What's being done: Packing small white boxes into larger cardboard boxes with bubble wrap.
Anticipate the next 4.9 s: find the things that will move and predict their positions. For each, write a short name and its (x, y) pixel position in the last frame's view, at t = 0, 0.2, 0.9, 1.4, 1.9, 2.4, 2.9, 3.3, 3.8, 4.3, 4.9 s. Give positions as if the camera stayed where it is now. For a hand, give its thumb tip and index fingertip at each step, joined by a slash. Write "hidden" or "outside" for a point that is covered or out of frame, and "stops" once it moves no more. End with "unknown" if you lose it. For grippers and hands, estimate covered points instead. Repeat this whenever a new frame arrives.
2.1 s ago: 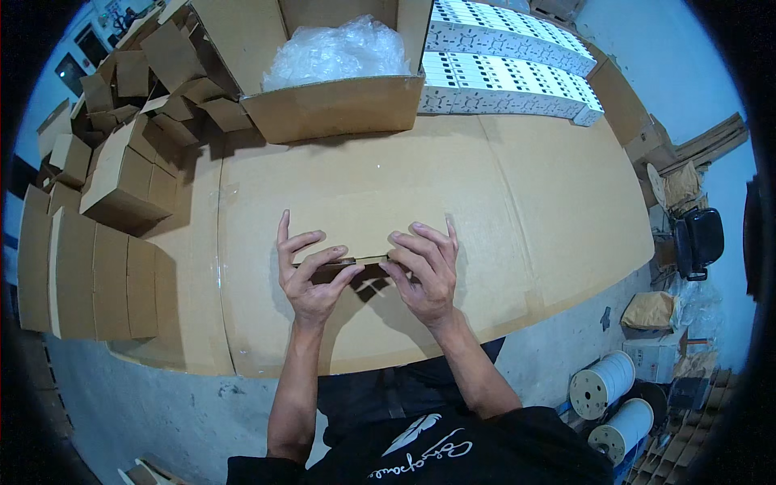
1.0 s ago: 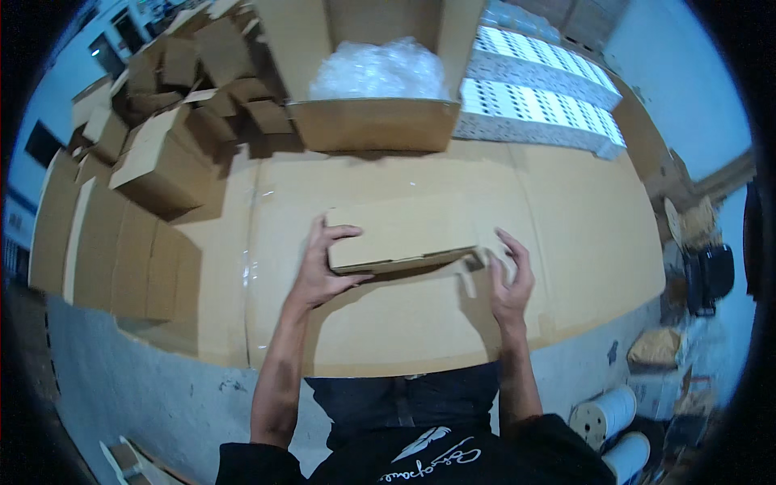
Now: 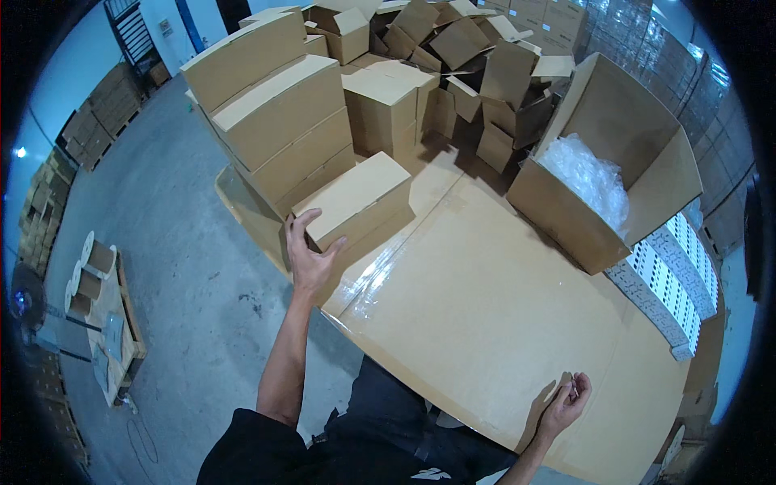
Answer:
closed brown cardboard box: (354, 202) (343, 200) (335, 196) (370, 207) stops
open brown cardboard box with flaps: (515, 75) (515, 75) (515, 75) (515, 75) (517, 84) (531, 33) outside (548, 238) (496, 304) (486, 298) (489, 251)
left hand: (346, 244)/(320, 215) (335, 236)/(303, 213) (327, 228)/(291, 212) (443, 100)/(436, 70) (502, 86)/(517, 77) (512, 29)/(527, 25) outside (466, 158)/(488, 149) (480, 239)/(509, 228) (406, 338)/(413, 304) (472, 318)/(435, 263)
right hand: (570, 383)/(580, 375) (570, 383)/(580, 375) (568, 387)/(578, 377) (566, 385)/(572, 381) (559, 393)/(567, 385) (560, 388)/(565, 384) (564, 371)/(574, 362) (596, 333)/(589, 305) (509, 358)/(511, 343) (503, 324)/(515, 326) (518, 265)/(515, 274)

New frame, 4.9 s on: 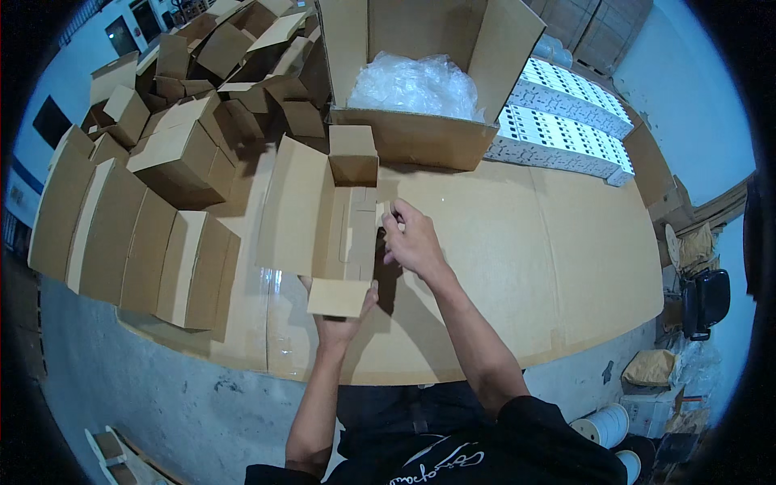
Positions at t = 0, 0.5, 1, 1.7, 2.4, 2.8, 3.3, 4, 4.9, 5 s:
open brown cardboard box with flaps: (346, 224) (339, 202) (352, 191) stops
small white product box: (620, 178) (620, 178) (620, 178) (619, 180) (617, 188) (592, 196) (461, 201) (452, 188) (457, 185) (457, 185)
left hand: (376, 291)/(310, 264) (367, 256)/(316, 226) (387, 308)/(366, 283) (433, 256)/(427, 236) (437, 236)/(430, 220) (449, 225)/(449, 214) (432, 191)/(438, 194) (426, 202)/(426, 176) (425, 49)/(421, 42) (418, 52)/(413, 46)
right hand: (385, 215)/(390, 224) (381, 189)/(376, 199) (403, 193)/(397, 202) (608, 189)/(617, 178) (620, 197)/(625, 187) (592, 205)/(598, 193) (467, 213)/(469, 195) (467, 208)/(476, 187) (475, 215)/(481, 193) (474, 215)/(480, 193)

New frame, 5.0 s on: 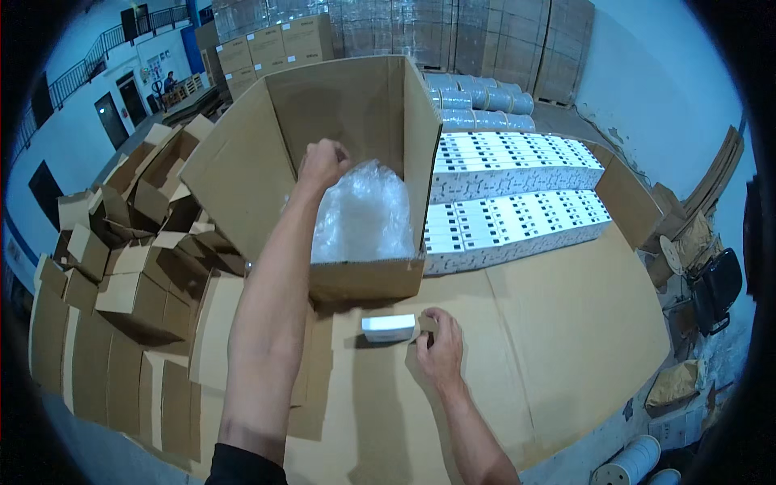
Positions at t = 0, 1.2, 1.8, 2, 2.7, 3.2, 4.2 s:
clear bubble wrap pouch: hidden (309, 129) (393, 375) (392, 376) (399, 374) (381, 366) (394, 383)
left hand: (349, 164)/(345, 157) (300, 114)/(308, 118) (376, 363)/(382, 358) (390, 371)/(385, 361) (379, 367)/(383, 368) (353, 362)/(362, 365) (392, 383)/(385, 369)
right hand: (430, 337)/(433, 313) (429, 331)/(433, 312) (410, 368)/(402, 362) (409, 363)/(405, 361) (412, 363)/(414, 357) (405, 387)/(406, 380) (426, 363)/(421, 369)

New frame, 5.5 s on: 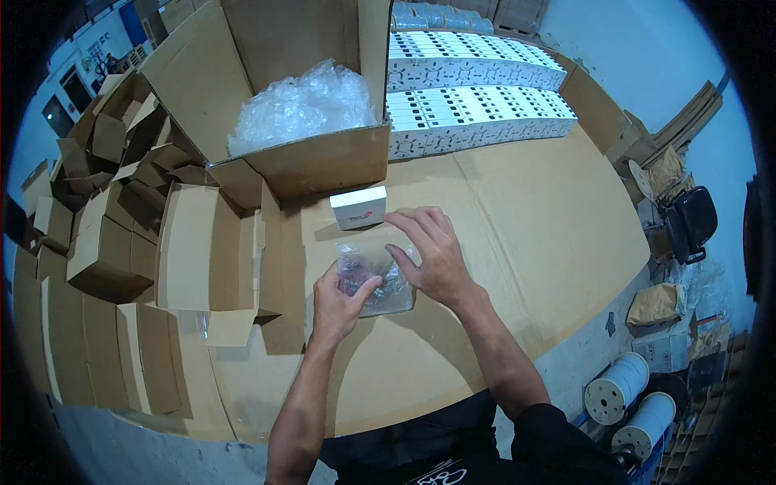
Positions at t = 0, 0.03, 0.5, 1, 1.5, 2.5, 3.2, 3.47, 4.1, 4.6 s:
small white product box: (359, 207) (359, 207) (359, 207) (359, 207) (359, 207) (378, 194) (381, 184) (385, 182) (379, 207) (367, 246)
clear bubble wrap pouch: (375, 276) (375, 276) (376, 278) (373, 280) (374, 274) (363, 259) (370, 264) (371, 264) (362, 257) (365, 260)
left hand: (378, 279)/(367, 269) (379, 280)/(367, 269) (377, 278)/(366, 265) (376, 277)/(364, 263) (391, 299)/(370, 264) (375, 286)/(350, 252) (378, 292)/(356, 253) (379, 291)/(356, 253) (370, 280)/(345, 254) (371, 273)/(353, 258)
right hand: (394, 248)/(393, 229) (393, 247)/(392, 226) (398, 249)/(396, 241) (383, 268)/(384, 255) (377, 264)/(341, 233) (402, 202)/(407, 181) (412, 201)/(423, 188) (415, 200)/(426, 186) (408, 211)/(420, 194) (394, 225)/(398, 217)

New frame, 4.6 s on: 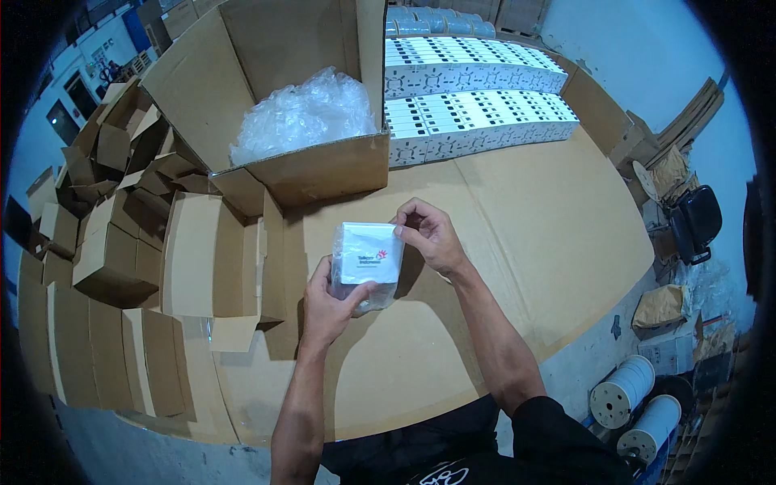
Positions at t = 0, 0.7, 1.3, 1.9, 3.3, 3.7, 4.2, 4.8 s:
small white product box: (369, 253) (357, 242) (361, 251) (357, 246) (360, 254) stops
clear bubble wrap pouch: (366, 267) (357, 251) (360, 253) (356, 247) (356, 254) stops
left hand: (371, 280)/(354, 265) (338, 244)/(339, 238) (324, 239)/(332, 220) (318, 239)/(316, 220) (337, 246)/(323, 258) (327, 246)/(314, 256) (359, 263)/(350, 244) (357, 260)/(340, 235)
right hand: (394, 232)/(398, 225) (375, 225)/(367, 231) (387, 217)/(368, 218) (366, 251)/(364, 216) (388, 249)/(377, 228) (380, 249)/(370, 239) stops

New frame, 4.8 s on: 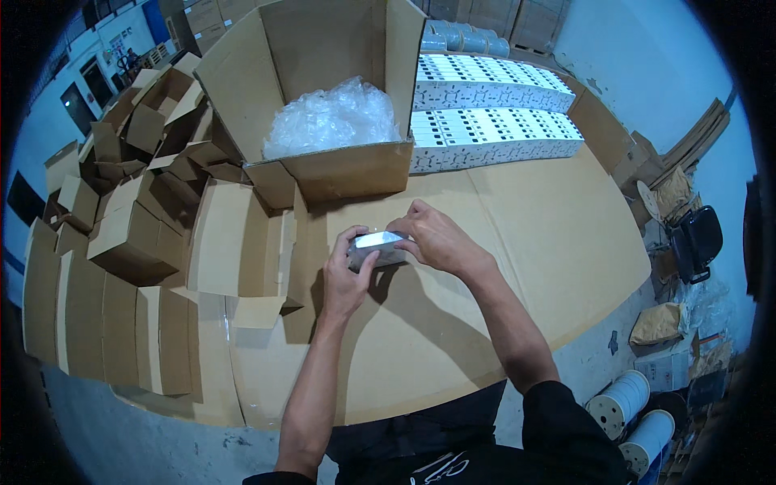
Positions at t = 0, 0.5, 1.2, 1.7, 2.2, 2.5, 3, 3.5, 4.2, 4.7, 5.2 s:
small white product box: (380, 247) (329, 192) (277, 189) (282, 196) (282, 199) (277, 193) stops
clear bubble wrap pouch: (377, 249) (323, 193) (272, 191) (280, 197) (279, 199) (275, 192) stops
small white product box: (576, 148) (576, 148) (576, 148) (576, 148) (576, 148) (576, 148) (576, 148) (578, 148) (573, 156) (566, 173) (432, 202)
left hand: (376, 253)/(363, 229) (386, 345)/(368, 311) (382, 338)/(374, 312) (384, 339)/(375, 311) (380, 338)/(372, 310) (382, 332)/(371, 300) (383, 256)/(383, 232) (384, 248)/(381, 229) unknown
right hand: (399, 248)/(392, 233) (368, 196)/(362, 182) (299, 186)/(294, 174) (302, 191)/(303, 185) (295, 204)/(304, 187) (336, 210)/(336, 192) (516, 187)/(517, 177) (564, 155)/(571, 143) (576, 164)/(580, 149) (563, 178)/(568, 167) (440, 210)/(445, 192)

